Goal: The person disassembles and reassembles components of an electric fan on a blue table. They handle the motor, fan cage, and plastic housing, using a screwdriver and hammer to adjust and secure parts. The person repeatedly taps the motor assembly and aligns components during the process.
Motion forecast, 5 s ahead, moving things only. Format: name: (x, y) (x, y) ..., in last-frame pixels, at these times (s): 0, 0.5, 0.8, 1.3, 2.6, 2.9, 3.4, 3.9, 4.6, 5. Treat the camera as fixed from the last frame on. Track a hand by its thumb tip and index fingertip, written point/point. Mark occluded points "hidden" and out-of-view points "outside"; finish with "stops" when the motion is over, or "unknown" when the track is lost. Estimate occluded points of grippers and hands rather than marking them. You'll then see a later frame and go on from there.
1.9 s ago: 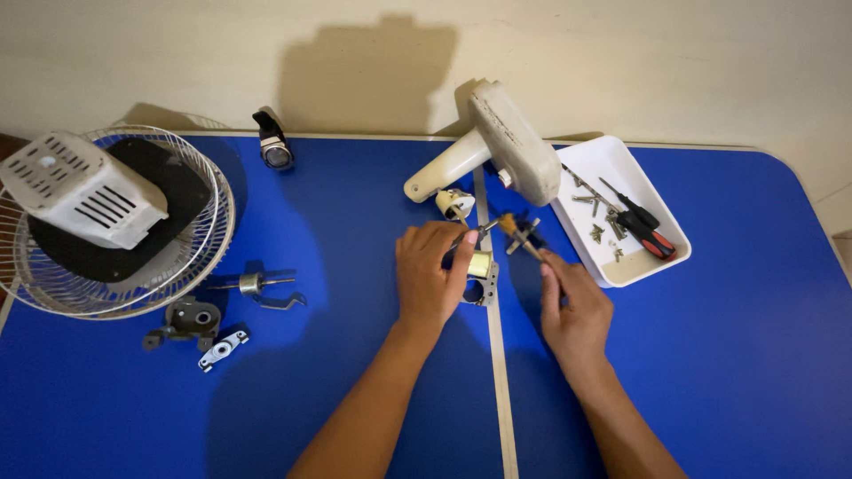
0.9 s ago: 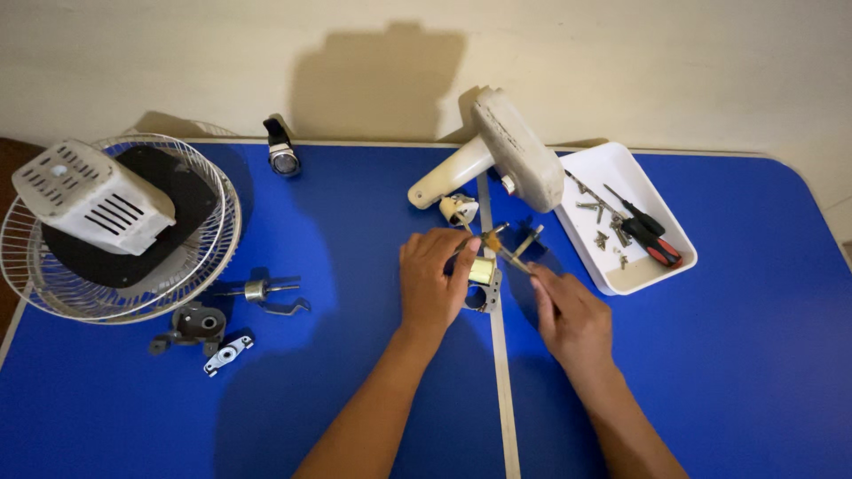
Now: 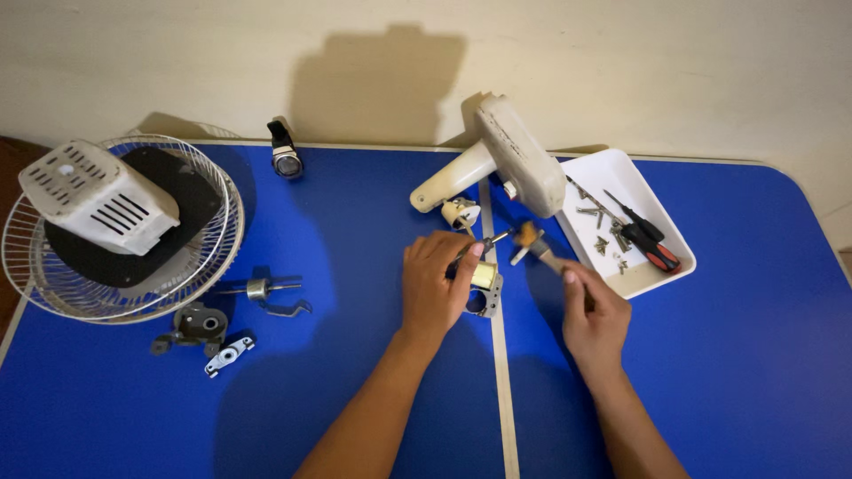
small paintbrush: (547, 254) (537, 254) (541, 254) (539, 257) (531, 257) (536, 257) (533, 257) (527, 258) (524, 250) (510, 251)
left hand: (480, 247)/(476, 245) (481, 248)/(476, 247) (480, 247)/(476, 248) (478, 248)/(474, 246) (484, 256)/(472, 250) (478, 254)/(473, 247) (479, 250)/(471, 248) (479, 248)/(469, 244) (456, 236)/(453, 234) (452, 233)/(449, 231)
right hand: (565, 270)/(563, 259) (558, 273)/(557, 261) (565, 276)/(565, 260) (560, 278)/(558, 265) (553, 282)/(551, 265) (559, 279)/(555, 264) (558, 282)/(555, 266) (545, 279)/(545, 262) (545, 268)/(538, 250) (526, 270)/(513, 244)

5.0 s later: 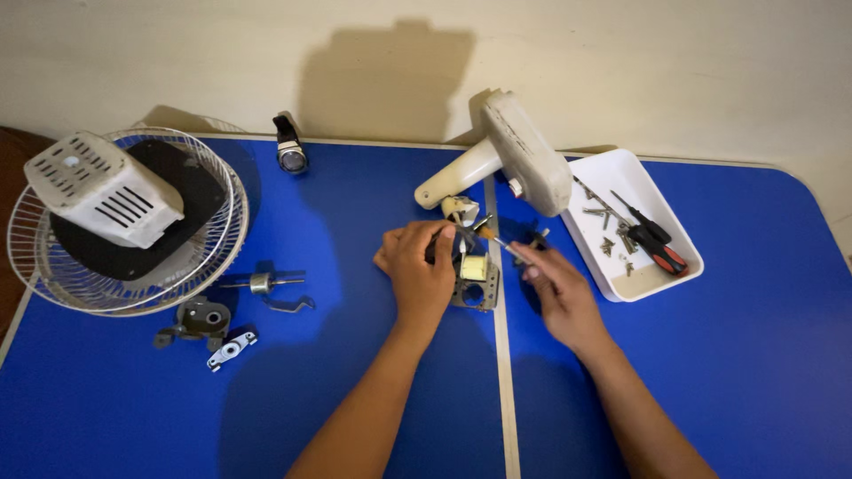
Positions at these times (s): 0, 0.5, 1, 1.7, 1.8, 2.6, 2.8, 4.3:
small paintbrush: (511, 249) (509, 251) (507, 254) (526, 247) (528, 246) (530, 253) stops
left hand: (453, 230)/(451, 227) (449, 232)/(453, 231) (449, 231)/(454, 232) (454, 235)/(459, 234) (454, 235)/(459, 235) (458, 237)/(462, 237) (460, 237)/(462, 239) (473, 246)/(469, 238)
right hand: (527, 268)/(514, 242) (527, 272)/(513, 249) (527, 274)/(515, 250) (545, 268)/(531, 246) (545, 270)/(535, 246) (547, 277)/(536, 250) (551, 277)/(538, 256) (564, 278)/(543, 251)

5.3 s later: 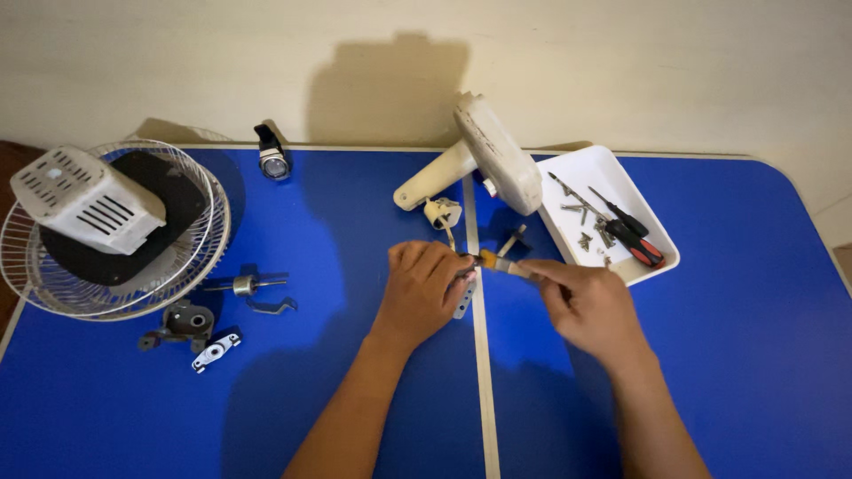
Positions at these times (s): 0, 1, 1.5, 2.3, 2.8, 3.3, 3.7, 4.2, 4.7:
small paintbrush: (511, 267) (504, 262) (510, 253) (501, 252) (505, 247) (497, 253) (516, 263) (512, 269) (497, 264)
left hand: (470, 279)/(468, 265) (463, 265)/(463, 250) (451, 254)/(454, 245) (439, 239)/(443, 237) (432, 235)/(440, 235) (429, 233)/(436, 234) (434, 238)/(441, 238) stops
right hand: (550, 280)/(526, 262) (538, 284)/(516, 263) (537, 281)/(525, 254) (527, 284)/(513, 258) (530, 278)/(516, 254) (529, 280)/(512, 257) (545, 272)/(528, 263) (539, 279)/(524, 266) (535, 291)/(513, 270)

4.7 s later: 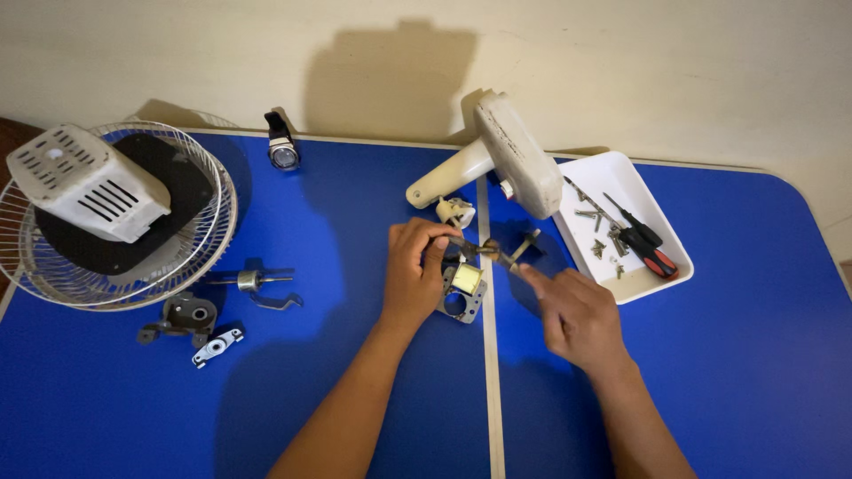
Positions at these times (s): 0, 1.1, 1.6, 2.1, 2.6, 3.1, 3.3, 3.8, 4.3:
left hand: (450, 233)/(456, 235) (448, 235)/(456, 234) (437, 235)/(448, 242) (458, 234)/(448, 221) (440, 228)/(443, 212) (453, 237)/(448, 235) (458, 240)/(453, 234) (453, 233)/(449, 231) (457, 239)/(453, 227)

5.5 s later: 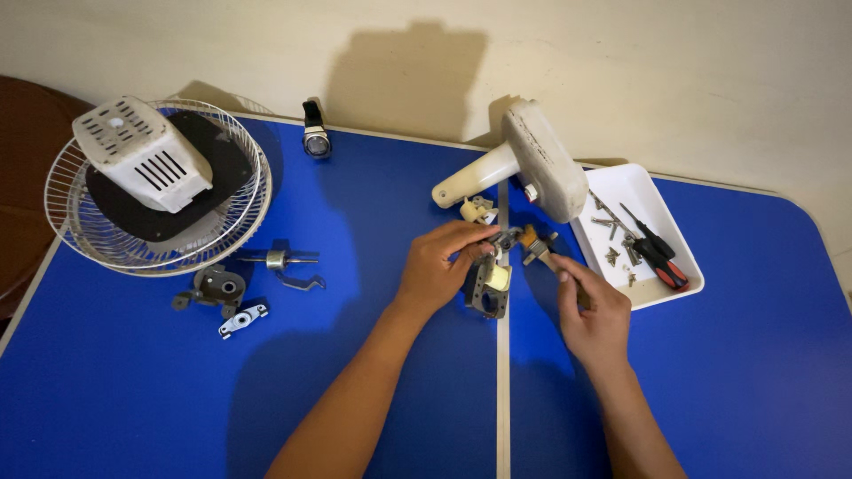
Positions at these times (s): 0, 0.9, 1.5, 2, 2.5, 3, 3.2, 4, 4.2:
small paintbrush: (545, 254) (528, 249) (523, 218) (516, 214) (503, 189) (508, 172) (518, 177) (549, 216) (558, 213)
fan motor assembly with yellow coil: (494, 275) (481, 282) (485, 279) (489, 282) (498, 273) (504, 248) (503, 251) (499, 249) (508, 246)
white plastic fan base with column: (528, 160) (528, 160) (528, 160) (528, 155) (492, 153) (470, 140) (472, 137) stops
small white plastic neck joint: (478, 210) (478, 210) (478, 210) (481, 222) (451, 238) (478, 224) (488, 217) (499, 216) (497, 219)
left hand: (489, 246)/(494, 225) (451, 262)/(463, 260) (442, 228)/(471, 205) (462, 241)/(474, 208) (440, 241)/(441, 223) (474, 238)/(465, 213) (481, 225)/(473, 204) (486, 211)/(476, 205) (483, 213)/(476, 203)
right hand: (562, 273)/(557, 255) (549, 272)/(542, 252) (496, 274)/(508, 246) (516, 260)/(510, 241) (519, 233)/(505, 217) (532, 211)/(515, 194) (524, 230)/(519, 200) (487, 271)/(518, 229) (505, 269)/(519, 242)

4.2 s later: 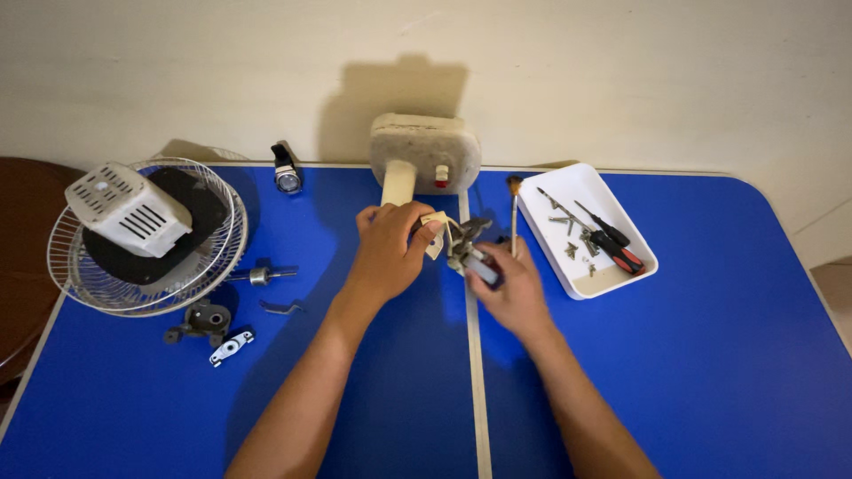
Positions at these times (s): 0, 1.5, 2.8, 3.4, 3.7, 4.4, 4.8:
small paintbrush: (514, 217) (559, 175) (501, 264) (474, 260) (479, 257) (499, 249) (484, 251)
fan motor assembly with yellow coil: (471, 253) (507, 244) (503, 235) stops
small white plastic neck joint: (434, 229) (426, 246) stops
left hand: (437, 224)/(432, 215) (424, 251)/(427, 236) stops
right hand: (471, 275)/(480, 248) (526, 233)/(521, 224) (501, 274)/(504, 258) (476, 270)/(479, 257) (483, 269)/(487, 257) (503, 264)/(508, 248) (490, 266)/(490, 251)

